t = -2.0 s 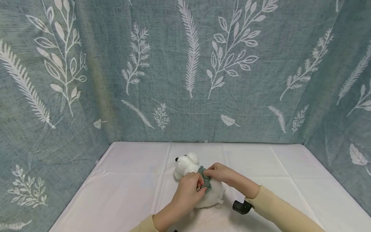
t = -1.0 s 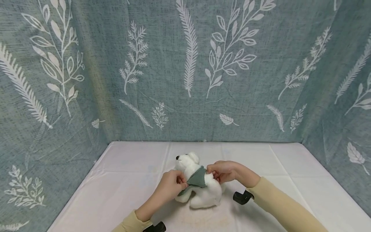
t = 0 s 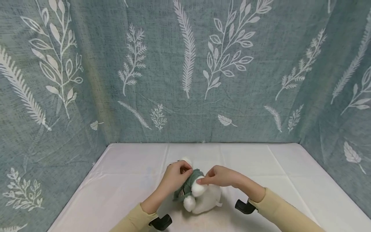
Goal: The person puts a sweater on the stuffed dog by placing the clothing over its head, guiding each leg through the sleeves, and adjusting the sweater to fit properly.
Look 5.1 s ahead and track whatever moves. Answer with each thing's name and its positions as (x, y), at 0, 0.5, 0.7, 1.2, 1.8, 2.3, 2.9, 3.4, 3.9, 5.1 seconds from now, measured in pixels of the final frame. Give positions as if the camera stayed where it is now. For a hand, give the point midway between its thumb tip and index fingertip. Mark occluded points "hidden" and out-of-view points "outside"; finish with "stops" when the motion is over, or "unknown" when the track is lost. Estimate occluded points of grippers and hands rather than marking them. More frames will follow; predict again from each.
white stuffed dog: (198, 188) (197, 189) (198, 188) (199, 183) (198, 182) (199, 179) (196, 170) (200, 176) (202, 179) (198, 186)
small green sweater: (190, 184) (189, 184) (190, 182) (192, 178) (191, 178) (194, 173) (197, 165) (201, 173) (205, 173) (198, 174)
left hand: (185, 168) (186, 166) (182, 163) (180, 173) (175, 188) (184, 183) (181, 164) (190, 171) (189, 164) (186, 175)
right hand: (198, 181) (197, 181) (198, 179) (199, 172) (201, 171) (198, 164) (200, 173) (199, 187) (208, 177) (198, 166)

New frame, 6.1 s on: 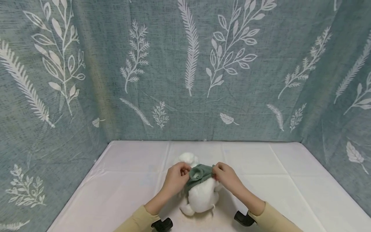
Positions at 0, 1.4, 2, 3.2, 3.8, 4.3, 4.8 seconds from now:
small green sweater: (199, 174) (203, 175) (203, 178) (201, 181) (205, 181) (202, 181) (209, 184)
left hand: (183, 169) (193, 173) (195, 176) (191, 173) (193, 178) (191, 174) (195, 177)
right hand: (206, 170) (198, 176) (198, 177) (205, 190) (205, 190) (205, 192) (206, 193)

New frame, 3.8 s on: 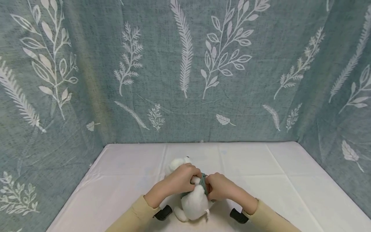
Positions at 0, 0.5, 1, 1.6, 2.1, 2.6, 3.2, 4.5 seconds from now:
white stuffed dog: (192, 194) (191, 192) (192, 193) (192, 193) (191, 193) (191, 193) (192, 190) (196, 186)
small green sweater: (202, 183) (199, 183) (205, 187) (201, 186) (204, 190) (192, 190) (193, 184) (198, 184)
left hand: (190, 180) (188, 176) (192, 180) (189, 177) (189, 177) (190, 176) (178, 175) (183, 171)
right hand: (202, 192) (202, 194) (202, 196) (202, 196) (202, 196) (202, 193) (199, 170) (199, 177)

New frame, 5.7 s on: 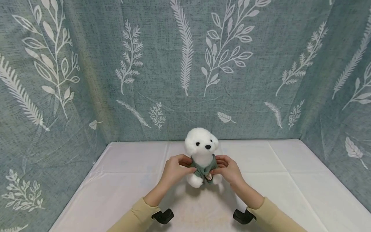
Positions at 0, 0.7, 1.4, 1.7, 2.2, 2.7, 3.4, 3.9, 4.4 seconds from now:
white stuffed dog: (203, 159) (203, 169) (204, 170) (201, 171) (195, 170) stops
small green sweater: (203, 168) (205, 182) (206, 180) (204, 182) (195, 177) (196, 176) (199, 177) stops
left hand: (187, 164) (183, 168) (196, 150) (190, 148) (179, 143) (188, 149) (186, 149) (186, 149) (183, 145)
right hand: (204, 163) (209, 170) (199, 149) (201, 153) (203, 164) (198, 175) (208, 175) (202, 162) (197, 160)

